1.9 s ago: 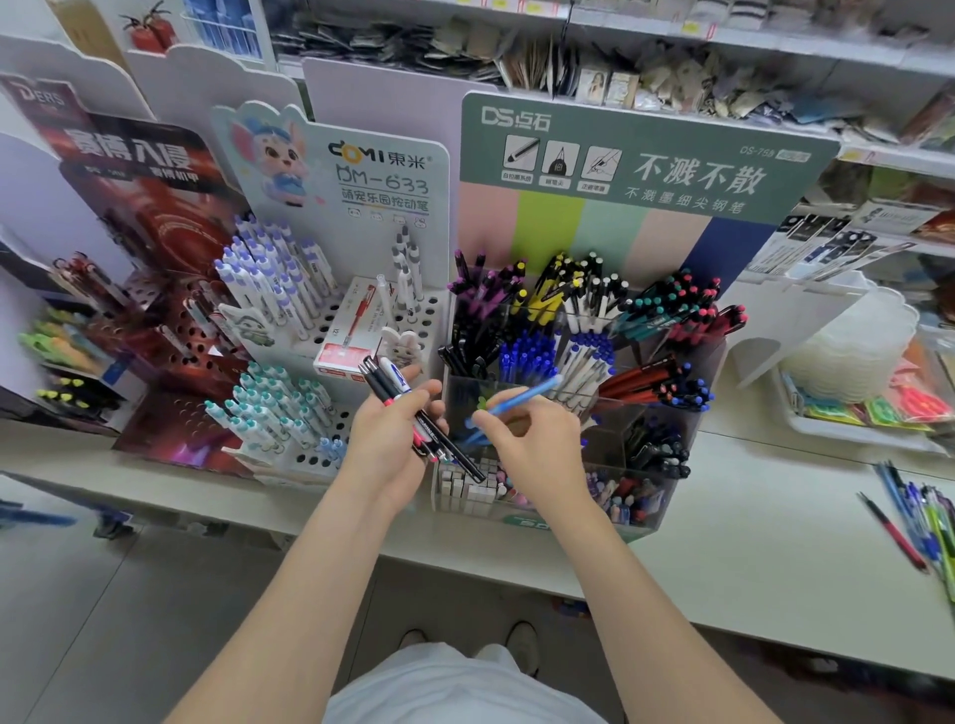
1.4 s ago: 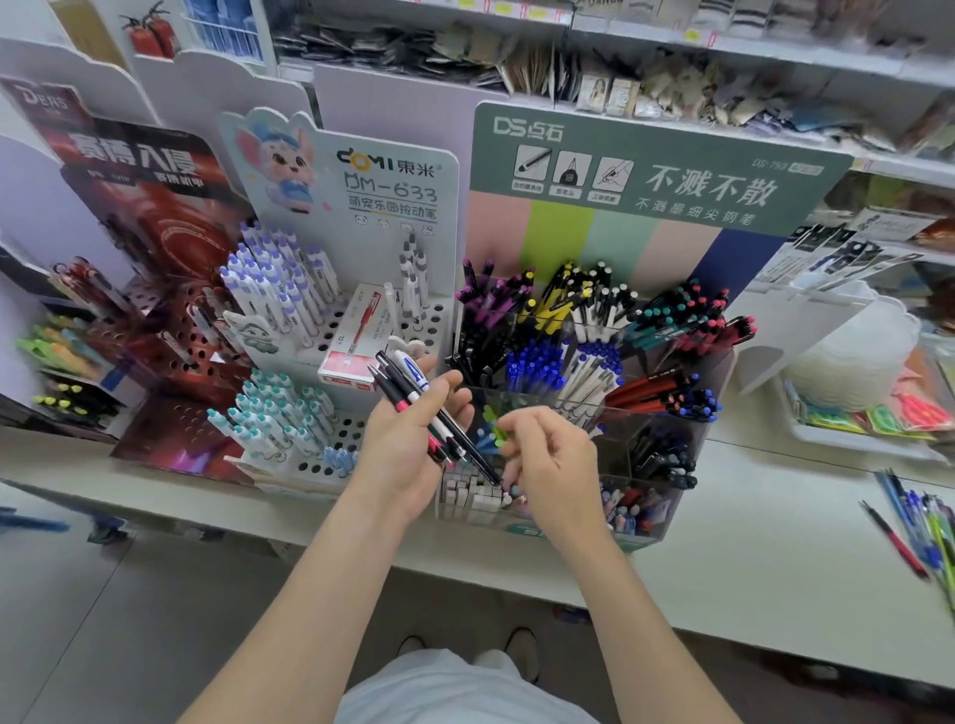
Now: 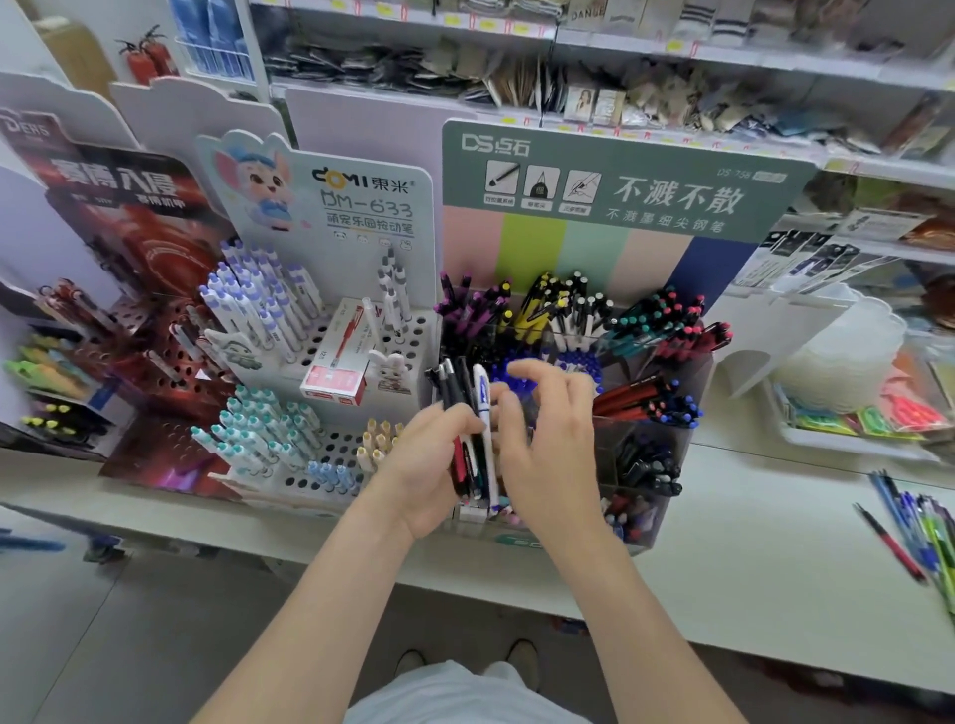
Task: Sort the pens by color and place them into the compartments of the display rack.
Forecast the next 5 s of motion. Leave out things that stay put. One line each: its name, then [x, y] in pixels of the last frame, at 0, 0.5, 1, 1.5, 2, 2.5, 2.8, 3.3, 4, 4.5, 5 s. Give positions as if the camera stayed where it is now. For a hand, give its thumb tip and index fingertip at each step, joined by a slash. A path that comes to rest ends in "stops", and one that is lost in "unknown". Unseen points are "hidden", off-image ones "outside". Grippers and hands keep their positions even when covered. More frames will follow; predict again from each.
small bunch of mostly black pens: [466, 430] [439, 446] [424, 413] [474, 404] [481, 403] [487, 420] [493, 431] [511, 420] [512, 395] [513, 397] [499, 401]
black pen: [470, 425] [527, 351] hidden hidden hidden hidden hidden hidden hidden hidden hidden
white pen with blue tip: [486, 433] [451, 441] [439, 405] [500, 411] [624, 400] [557, 459] hidden hidden hidden hidden hidden
white pen with black grip: hidden hidden hidden hidden [497, 415] [496, 421] [504, 428] [540, 404] [605, 293] hidden hidden
teal and black pen: hidden hidden hidden hidden hidden hidden [497, 440] [524, 433] [523, 397] [522, 398] [520, 386]
red and black pen: [455, 445] [437, 433] [419, 421] [469, 411] [474, 407] [487, 443] [488, 445] [508, 432] [506, 401] [508, 400] [499, 404]
left hand: [486, 427]/[512, 415] [453, 448]/[483, 417] [457, 381]/[463, 371] [494, 382]/[500, 372] [495, 391]/[496, 378] [494, 395]/[514, 396] [500, 415]/[518, 405] [533, 405]/[541, 387] [520, 376]/[527, 356] [515, 376]/[524, 364] [502, 374]/[515, 367]
right hand: [509, 391]/[505, 369] [580, 330]/[567, 321] [463, 423]/[475, 424] [509, 430]/[508, 403] [679, 410]/[661, 409] [553, 481]/[567, 442] [546, 471]/[548, 432] [564, 435]/[562, 415] [607, 283]/[621, 276] [583, 318]/[577, 300] [540, 406]/[535, 400]

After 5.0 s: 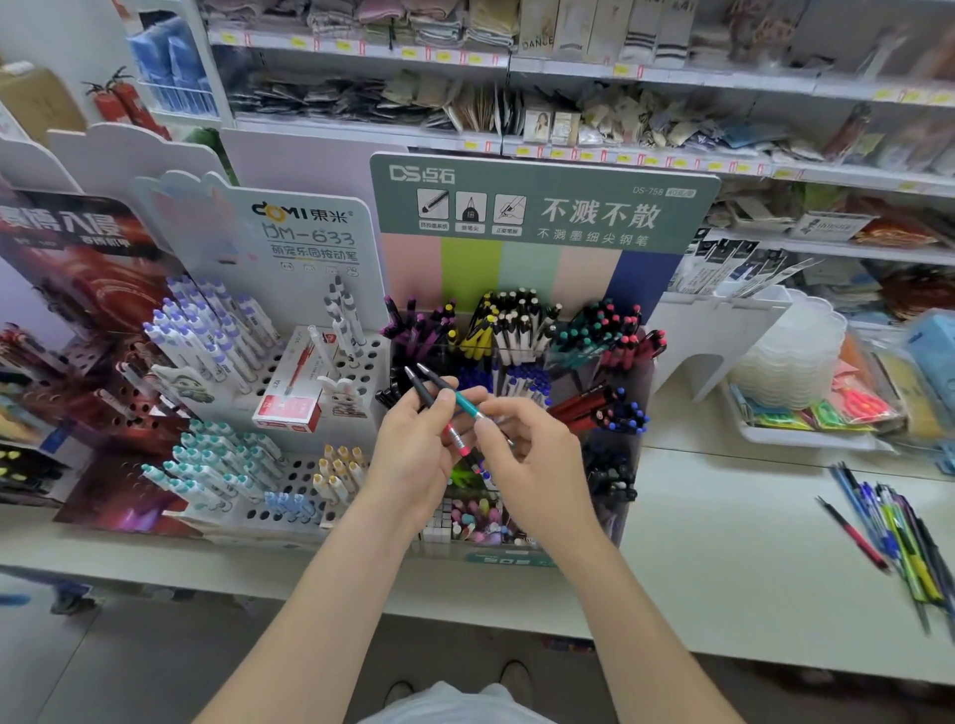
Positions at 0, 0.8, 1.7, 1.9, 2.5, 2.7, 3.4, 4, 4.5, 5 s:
red and black pen: [446, 422] [503, 415] [738, 315] [652, 317] hidden hidden hidden hidden hidden hidden
left hand: [448, 392]/[461, 385] [502, 417]/[516, 397] [582, 374]/[566, 343] [603, 374]/[588, 325] [602, 335]/[600, 309] [584, 329]/[576, 303] [615, 397]/[622, 392] [815, 687]/[817, 695] outside [889, 559]/[856, 531]
right hand: [481, 423]/[476, 416] [574, 300]/[585, 310] [774, 319]/[757, 313] [669, 316]/[656, 319] [654, 321]/[640, 328] [625, 345]/[637, 305] [667, 409]/[660, 375] outside/[829, 723] outside outside

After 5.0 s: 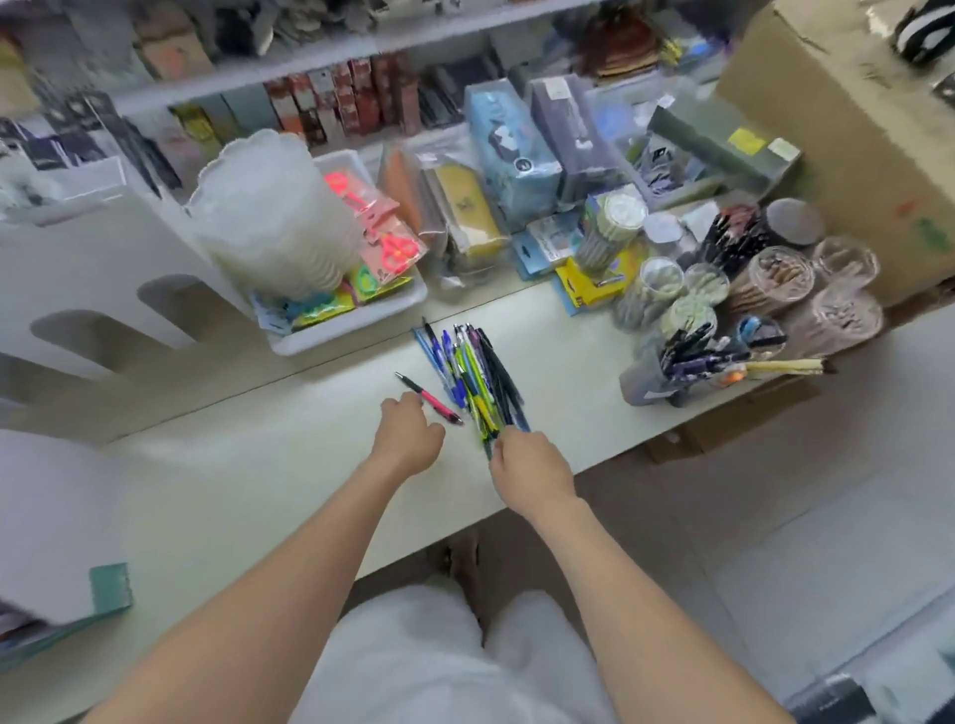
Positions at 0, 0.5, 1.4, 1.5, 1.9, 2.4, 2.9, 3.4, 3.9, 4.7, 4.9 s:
large bunch of assorted colored pens: [473, 379] [465, 365] [453, 375] [448, 374] [451, 336] [452, 359] [321, 485] outside outside outside outside
lime green pen: hidden hidden hidden hidden [468, 320] [473, 326] [385, 443] outside outside outside outside
left hand: [431, 424]/[417, 401] [431, 384]/[417, 354] [463, 358]/[452, 369] [458, 358]/[450, 363] [485, 337]/[473, 338] [489, 358]/[481, 359] [365, 480]/[363, 463] outside outside outside outside
right hand: [503, 446]/[509, 455] [495, 427]/[493, 379] [472, 399]/[470, 369] [488, 389]/[482, 368] [476, 363]/[450, 360] [487, 324]/[462, 325] [353, 376]/[340, 400] outside outside outside outside

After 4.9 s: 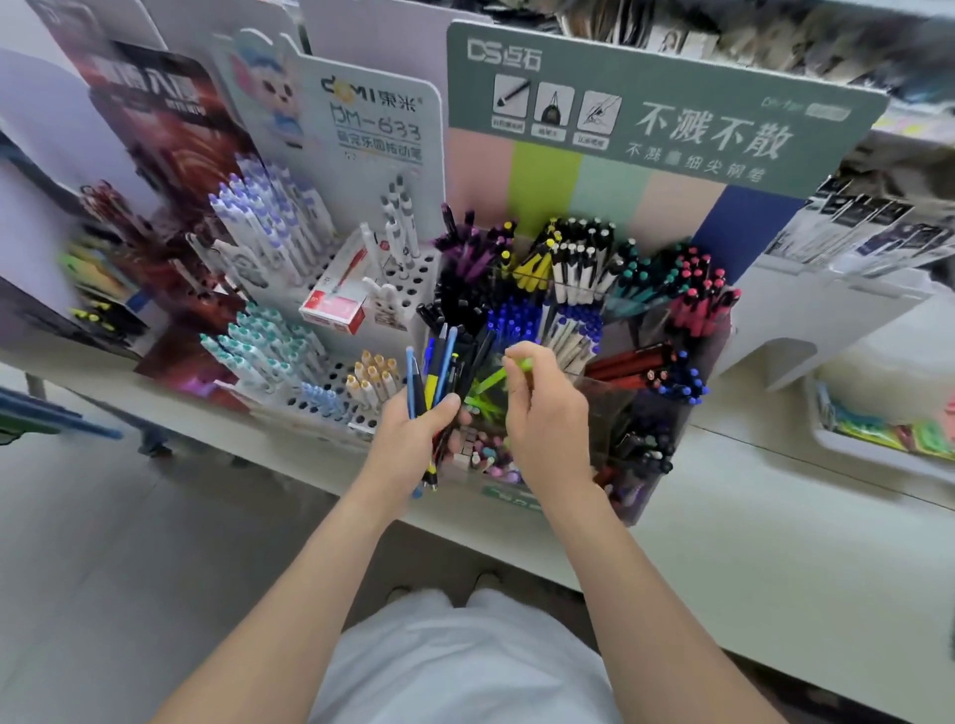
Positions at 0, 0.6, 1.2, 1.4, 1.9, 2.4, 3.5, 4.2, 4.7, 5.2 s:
large bunch of assorted colored pens: [440, 400] [425, 409] [424, 424] [435, 415] [435, 417] [420, 418] [445, 428] [401, 409] [362, 395] [398, 400]
lime green pen: [497, 378] [473, 390] stops
light blue pen: [445, 373] [428, 379] [444, 392] [481, 386] [460, 441] [457, 425] [466, 389] [469, 375] [430, 385] hidden
light blue pen: [412, 415] [403, 414] [415, 403] [423, 406] [434, 399] [444, 393] [455, 403] [486, 343] [428, 379] hidden
yellow and black pen: hidden hidden hidden hidden hidden hidden hidden [420, 404] [383, 384] [421, 399]
yellow and black pen: hidden hidden [408, 439] [416, 435] [427, 436] [397, 445] [429, 445] [383, 437] [353, 421] [383, 423]
left hand: [453, 398]/[458, 408] [436, 425]/[451, 414] [433, 447]/[448, 432] [436, 447]/[448, 433] [441, 441]/[444, 442] [416, 438]/[452, 415] [466, 458]/[478, 437] [417, 417]/[413, 429] [385, 396]/[379, 412] [431, 424]/[422, 415]
right hand: [516, 364]/[515, 357] [499, 379]/[490, 372] [460, 354]/[457, 350] [546, 318]/[533, 328] [445, 372]/[454, 380] [465, 351]/[468, 362] [483, 351]/[487, 363] [519, 318]/[524, 328] [431, 356]/[443, 355] [431, 342]/[431, 343]

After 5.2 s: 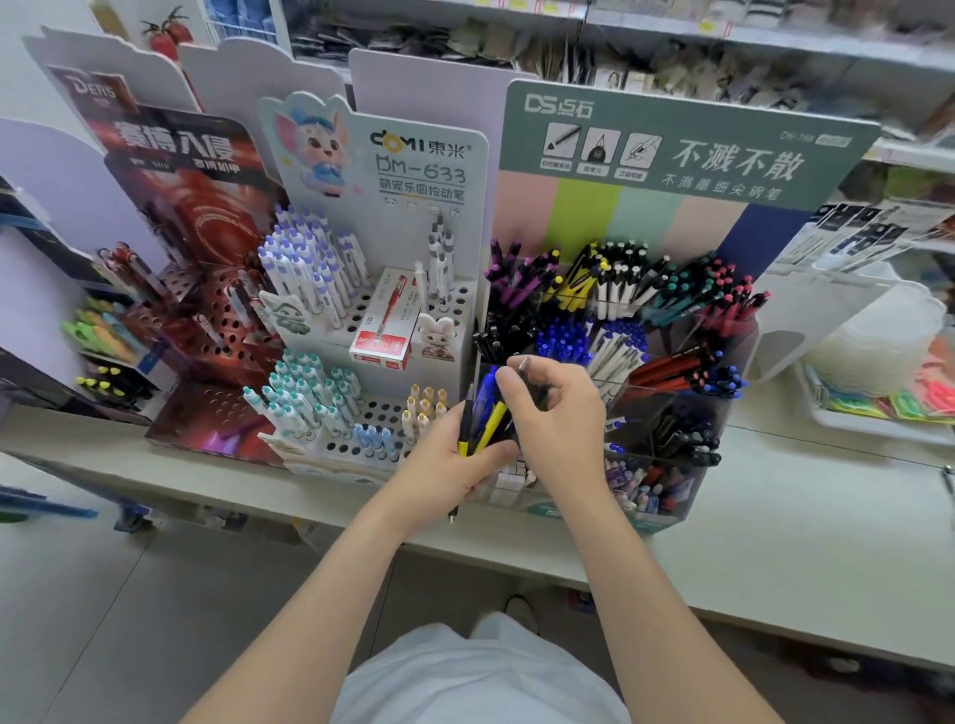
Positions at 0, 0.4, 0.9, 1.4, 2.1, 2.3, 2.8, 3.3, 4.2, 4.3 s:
large bunch of assorted colored pens: [480, 425] [505, 411] [537, 382] [537, 357] [517, 271] [536, 262] [523, 282] [517, 287] [501, 312] [499, 323]
yellow and black pen: [492, 422] [538, 446] [555, 440] [602, 329] [584, 268] [584, 267] [579, 525] stops
yellow and black pen: [463, 451] [494, 434] [531, 408] [632, 347] hidden hidden hidden [573, 371] hidden hidden
left hand: [516, 445]/[507, 437] [554, 471]/[538, 416] [557, 431]/[552, 384] [556, 348]/[548, 355] [552, 289]/[530, 273] [558, 290]/[548, 264] [575, 299]/[536, 274] [552, 299]/[536, 284] [530, 336]/[527, 328] [526, 349]/[523, 343]
right hand: [509, 366]/[507, 367] [521, 369]/[522, 369] [549, 375]/[547, 394] [660, 281]/[629, 289] [615, 258]/[611, 261] [599, 260]/[598, 237] [561, 257]/[585, 271] [605, 304]/[598, 287] [538, 399]/[526, 390] [538, 380]/[531, 367]

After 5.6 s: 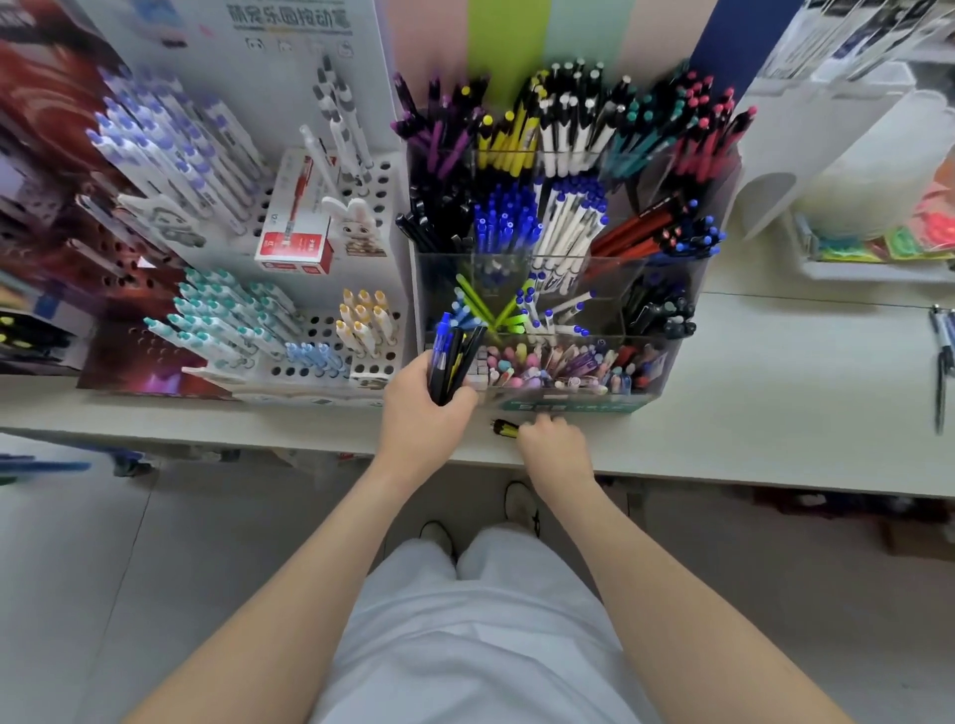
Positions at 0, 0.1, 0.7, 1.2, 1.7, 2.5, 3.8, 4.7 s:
large bunch of assorted colored pens: [452, 361] [445, 354] [461, 259] [463, 119] [463, 81] [437, 62] [412, 128] [439, 195]
yellow and black pen: [515, 430] [507, 430] [566, 221] [592, 90] [592, 48] outside [528, 25] hidden
yellow and black pen: hidden hidden [575, 239] [589, 134] [587, 100] [575, 42] [538, 66] hidden
left hand: [466, 387]/[452, 395] [460, 382]/[445, 389] [503, 278]/[497, 284] [517, 166]/[495, 146] [526, 137]/[500, 110] [505, 108]/[478, 86] [452, 154]/[443, 155] [448, 173]/[457, 154]
right hand: [549, 448]/[534, 438] [538, 443]/[525, 433] [546, 258]/[543, 259] [591, 97]/[571, 122] [579, 73]/[564, 105] [560, 23]/[551, 54] [514, 76]/[527, 42] [506, 93]/[508, 83]

